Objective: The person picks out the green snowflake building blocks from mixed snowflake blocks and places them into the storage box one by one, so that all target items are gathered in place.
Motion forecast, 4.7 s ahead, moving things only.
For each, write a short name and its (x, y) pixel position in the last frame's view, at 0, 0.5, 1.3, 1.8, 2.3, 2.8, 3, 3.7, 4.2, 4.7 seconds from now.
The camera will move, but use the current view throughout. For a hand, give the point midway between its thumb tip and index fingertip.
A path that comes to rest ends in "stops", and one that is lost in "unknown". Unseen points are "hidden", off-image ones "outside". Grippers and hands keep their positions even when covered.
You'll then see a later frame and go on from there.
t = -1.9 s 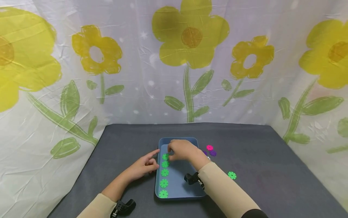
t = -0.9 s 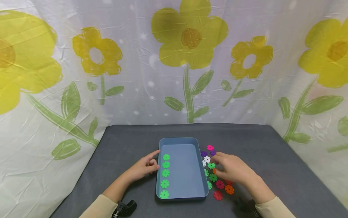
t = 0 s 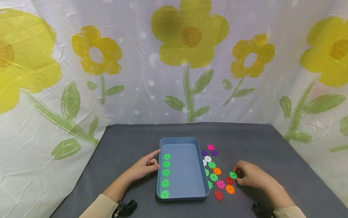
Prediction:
green snowflake block: (233, 175) (231, 158) (201, 157) (186, 169) (177, 188) (178, 193) stops
right hand: (230, 176) (227, 159) (199, 157) (183, 169) (174, 187) (175, 191) (175, 188) (193, 162) (205, 155) (207, 164)

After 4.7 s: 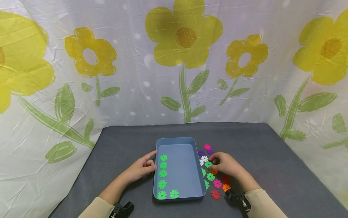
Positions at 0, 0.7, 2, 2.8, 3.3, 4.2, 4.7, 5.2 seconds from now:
green snowflake block: (208, 164) (209, 162) (194, 160) (177, 178) (177, 182) (174, 183) stops
right hand: (204, 164) (205, 162) (190, 160) (173, 178) (174, 181) (183, 164) (196, 156) (200, 169)

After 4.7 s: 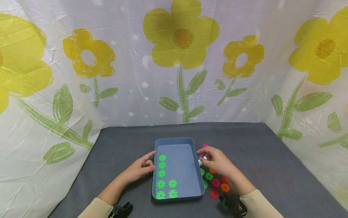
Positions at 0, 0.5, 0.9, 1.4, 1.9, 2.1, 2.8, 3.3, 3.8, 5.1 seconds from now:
green snowflake block: (202, 172) (202, 172) (202, 172) (202, 171) (203, 165) (203, 162) (192, 153) (180, 158) (172, 166) (171, 173)
right hand: (194, 156) (199, 169) (198, 171) (198, 170) (200, 165) (200, 162) (189, 154) (177, 158) (170, 166) (168, 171)

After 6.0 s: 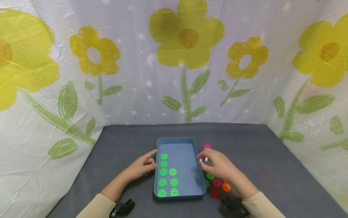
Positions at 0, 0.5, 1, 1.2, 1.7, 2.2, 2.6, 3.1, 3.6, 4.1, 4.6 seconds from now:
green snowflake block: (210, 176) (210, 176) (210, 175) (210, 175) (209, 169) (203, 157) (190, 152) (176, 152) (171, 160) (172, 163) (172, 163)
right hand: (194, 161) (203, 171) (206, 175) (207, 175) (205, 169) (200, 159) (186, 153) (172, 153) (167, 160) (167, 162) (170, 157)

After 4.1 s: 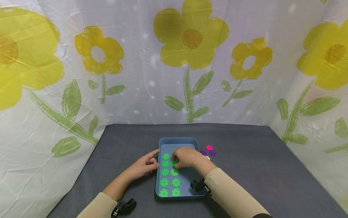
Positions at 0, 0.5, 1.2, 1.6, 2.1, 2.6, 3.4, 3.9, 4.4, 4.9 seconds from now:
green snowflake block: (209, 184) (209, 184) (209, 184) (209, 184) (209, 184) (209, 184) (210, 169) (203, 154) (185, 146) (176, 151)
right hand: (169, 162) (172, 157) (187, 157) (201, 166) (202, 184) (203, 184) (207, 169) (200, 155) (181, 148) (172, 152)

